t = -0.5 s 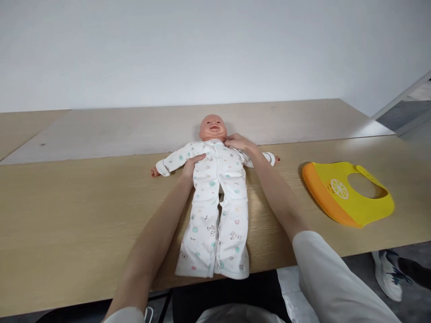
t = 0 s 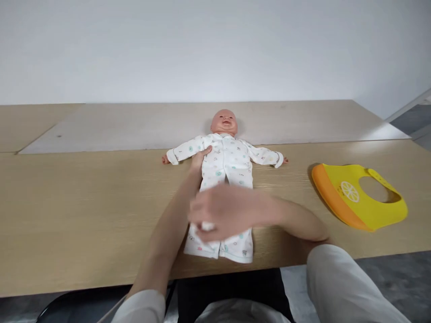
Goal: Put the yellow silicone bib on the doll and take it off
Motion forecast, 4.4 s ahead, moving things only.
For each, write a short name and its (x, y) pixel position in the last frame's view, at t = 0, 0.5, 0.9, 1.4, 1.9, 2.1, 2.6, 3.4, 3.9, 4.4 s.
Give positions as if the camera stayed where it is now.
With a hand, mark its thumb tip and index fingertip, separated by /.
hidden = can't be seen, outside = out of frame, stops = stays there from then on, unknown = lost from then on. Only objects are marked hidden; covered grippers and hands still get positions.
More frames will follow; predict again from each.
baby doll in white patterned onesie: (226, 160) (225, 153) (221, 153) (229, 156) stops
right hand: (202, 222)/(212, 219) (243, 228)/(249, 226) (224, 205)/(232, 197) (217, 140)/(221, 144) (231, 110)/(234, 104) (229, 116)/(226, 110) (232, 102)/(223, 115) (216, 115)/(210, 124) (216, 122)/(206, 125) (214, 125)/(206, 129)

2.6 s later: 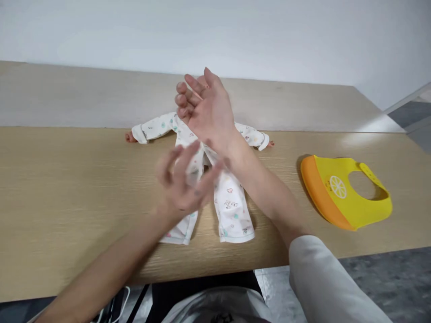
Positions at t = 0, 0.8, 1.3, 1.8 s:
left hand: (206, 172)/(216, 160) (221, 191)/(236, 177) (220, 195)/(234, 172) (218, 195)/(232, 175)
right hand: (198, 57)/(190, 80) (174, 75)/(171, 93) (175, 87)/(169, 95) (171, 92)/(169, 101)

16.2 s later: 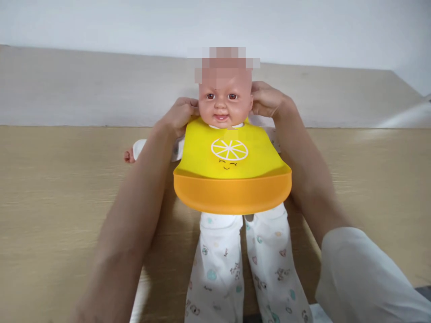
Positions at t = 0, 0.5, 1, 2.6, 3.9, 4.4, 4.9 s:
baby doll in white patterned onesie: (231, 179) (229, 176) (228, 174) (236, 169) stops
yellow silicone bib with orange pocket: (231, 166) (227, 161) (226, 160) (236, 158) (232, 153) stops
left hand: (206, 114)/(210, 114) (207, 123)/(206, 119) (208, 125)/(207, 122) (166, 131)/(192, 161) (190, 163)/(186, 159) (181, 157)/(180, 147) (184, 168)/(181, 169)
right hand: (236, 102)/(234, 100) (239, 115)/(237, 113) (238, 120)/(240, 118) (281, 195)/(272, 190) (302, 125)/(300, 128) (296, 126)/(292, 132) (302, 125)/(300, 128)

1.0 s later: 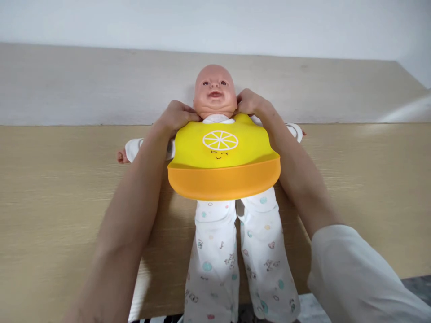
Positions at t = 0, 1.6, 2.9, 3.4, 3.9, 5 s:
left hand: (203, 121)/(201, 118) (158, 129)/(185, 159) (185, 160)/(182, 156) (176, 154)/(175, 144) (179, 165)/(176, 167) (123, 136)/(129, 139)
right hand: (234, 116)/(235, 114) (271, 191)/(262, 186) (298, 120)/(296, 124) (291, 122)/(288, 127) (298, 120)/(296, 123) (296, 120)/(294, 122)

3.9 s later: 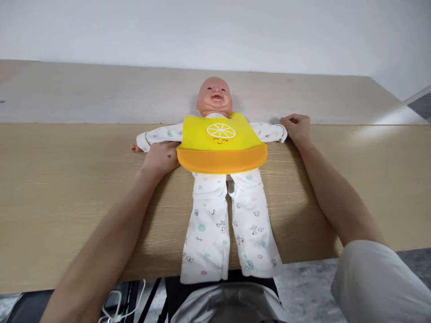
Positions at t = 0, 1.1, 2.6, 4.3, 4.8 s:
left hand: (181, 156)/(178, 157) (135, 133)/(139, 136) (139, 142)/(135, 141) (165, 145)/(160, 146) (168, 140)/(166, 150)
right hand: (283, 121)/(281, 124) (282, 121)/(281, 124) (219, 309)/(229, 306) (223, 260)/(221, 255) (302, 128)/(301, 123)

